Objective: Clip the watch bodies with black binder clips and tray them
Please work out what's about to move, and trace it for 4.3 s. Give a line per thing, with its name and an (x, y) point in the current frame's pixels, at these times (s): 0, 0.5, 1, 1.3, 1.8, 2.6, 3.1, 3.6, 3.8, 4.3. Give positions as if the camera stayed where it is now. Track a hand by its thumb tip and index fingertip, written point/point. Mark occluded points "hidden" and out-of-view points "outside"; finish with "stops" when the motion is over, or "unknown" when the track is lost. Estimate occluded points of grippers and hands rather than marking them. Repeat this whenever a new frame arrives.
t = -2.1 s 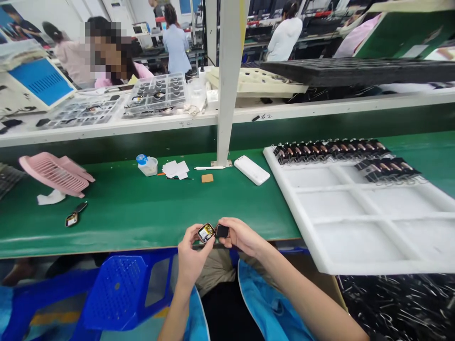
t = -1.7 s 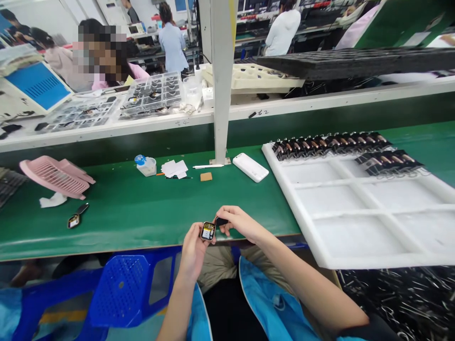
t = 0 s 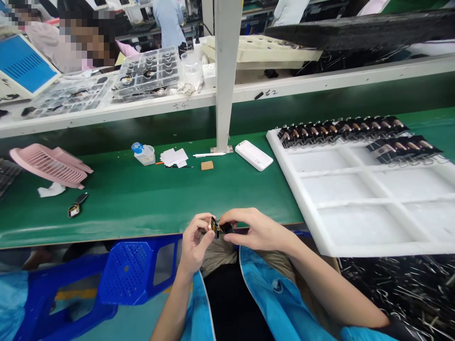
rose-gold smartwatch body: (215, 227) (214, 228) (216, 228) (216, 228) (218, 229) (219, 229) (218, 229) (218, 232) (219, 234) (219, 236)
left hand: (212, 230)/(211, 235) (213, 232)/(211, 235) (214, 234)/(213, 235) (214, 235)/(212, 235) (217, 239)/(213, 237) (219, 239)/(214, 237) (219, 239)/(214, 237) (219, 242)/(215, 240) (219, 244)/(215, 241) (220, 248)/(216, 244)
right hand: (224, 238)/(218, 228) (230, 235)/(224, 227) (229, 234)/(224, 228) (223, 237)/(223, 227) (224, 239)/(224, 229) (223, 239)/(224, 229) (223, 239)/(223, 229) (223, 242)/(223, 233) (225, 243)/(224, 235) (225, 245)/(223, 240)

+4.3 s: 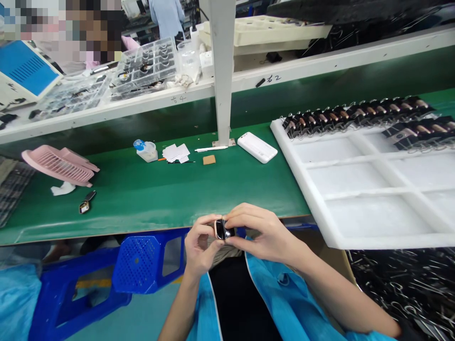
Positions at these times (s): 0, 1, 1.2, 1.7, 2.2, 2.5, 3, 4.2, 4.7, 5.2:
rose-gold smartwatch body: (220, 229) (220, 231) (221, 231) (220, 229) (229, 229) (228, 224) (232, 217) (248, 228) (249, 231) (256, 231)
left hand: (221, 241)/(217, 237) (221, 242)/(217, 238) (221, 242)/(217, 239) (222, 240)/(218, 239) (228, 243)/(220, 227) (224, 227)/(227, 222) (230, 219)/(230, 215) (247, 233)/(244, 226) (246, 234)/(244, 228) (261, 247)/(255, 231)
right hand: (226, 238)/(224, 232) (227, 239)/(221, 236) (227, 238)/(221, 236) (226, 234)/(222, 233) (226, 229)/(230, 235) (227, 226)/(224, 224) (237, 215)/(234, 216) (250, 228)/(246, 226) (248, 226)/(248, 229) (251, 218)/(252, 219)

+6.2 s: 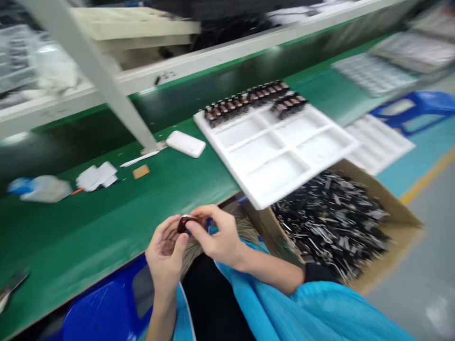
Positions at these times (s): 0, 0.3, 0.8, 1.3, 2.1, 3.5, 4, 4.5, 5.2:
rose-gold smartwatch body: (188, 224) (195, 222) (185, 218) (172, 217) (171, 228) (164, 216) (165, 220) (169, 244) (169, 250)
black binder clip: hidden hidden hidden hidden (183, 223) (168, 228) (167, 235) (162, 257) (157, 257)
black binder clip: hidden hidden hidden hidden hidden hidden hidden (193, 212) (180, 231)
left hand: (188, 230)/(179, 216) (196, 223)/(189, 217) (185, 220)/(180, 214) (174, 225)/(169, 218) (168, 226)/(166, 217) (168, 213)/(162, 209) (167, 217)/(165, 210) (170, 247)/(175, 232) (174, 255)/(176, 239)
right hand: (190, 223)/(190, 217) (305, 188)/(298, 194) unknown

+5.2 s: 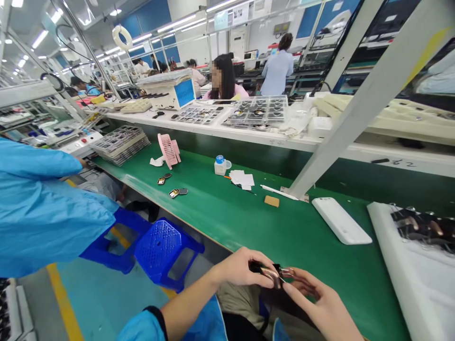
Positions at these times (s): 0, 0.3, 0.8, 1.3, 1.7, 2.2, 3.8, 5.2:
rose-gold smartwatch body: (271, 278) (269, 258) (284, 261) (287, 260) (364, 304) outside hidden hidden
rose-gold smartwatch body: (161, 181) (161, 181) (161, 181) (161, 181) (161, 181) (161, 181) (161, 181) (259, 251)
black binder clip: (256, 267) (255, 251) (271, 252) (274, 252) (344, 287) outside hidden hidden
black binder clip: (282, 275) (288, 266) (295, 268) (297, 266) (388, 324) outside hidden hidden
left hand: (277, 289)/(281, 278) (274, 267)/(275, 259) (283, 266)/(282, 256) (281, 263)/(283, 255) (292, 259)/(292, 233) (258, 227)/(253, 215) (251, 233)/(251, 223) (266, 259)/(268, 243)
right hand: (283, 281)/(283, 272) (300, 266)/(289, 271) (305, 267)/(291, 271) (304, 266)/(292, 271) (367, 311)/(345, 291) outside (322, 267)/(334, 264) (284, 243)/(262, 251)

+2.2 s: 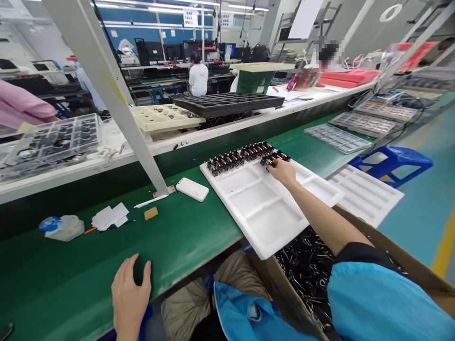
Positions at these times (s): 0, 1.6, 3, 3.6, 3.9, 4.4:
rose-gold smartwatch body: (269, 162) hidden hidden (247, 177) stops
rose-gold smartwatch body: outside outside (156, 286) (178, 273) (179, 274) (178, 285)
black binder clip: (265, 159) hidden hidden (244, 175) stops
black binder clip: (274, 165) hidden hidden (250, 181) stops
left hand: (147, 262)/(139, 254) (142, 278)/(137, 268) (149, 303)/(143, 284) (180, 276)/(174, 258) (163, 272)/(173, 267) (162, 289)/(171, 277)
right hand: (267, 165)/(270, 163) (197, 241)/(203, 227) (158, 263)/(151, 290) (180, 257)/(187, 267) (175, 255)/(180, 262) (177, 258)/(185, 261)

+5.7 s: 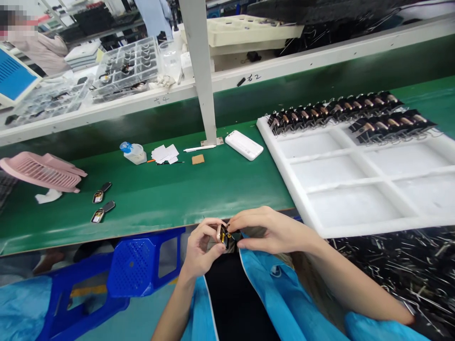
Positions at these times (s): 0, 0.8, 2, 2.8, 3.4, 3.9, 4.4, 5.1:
rose-gold smartwatch body: (223, 236) (221, 230) (222, 233) (222, 234) (221, 235) (221, 235) (221, 235) (235, 227)
left hand: (223, 244)/(220, 242) (223, 242)/(214, 236) (224, 247)/(215, 240) (224, 247)/(214, 239) (226, 247)/(216, 242) (226, 248)/(218, 243) (226, 246)/(219, 245) (230, 221)/(230, 219)
right hand: (238, 247)/(226, 235) (237, 237)/(231, 231) (233, 244)/(227, 235) (231, 245)/(227, 237) (231, 244)/(225, 236) (230, 245)/(225, 237) (225, 232)/(224, 225) (278, 234)/(276, 229)

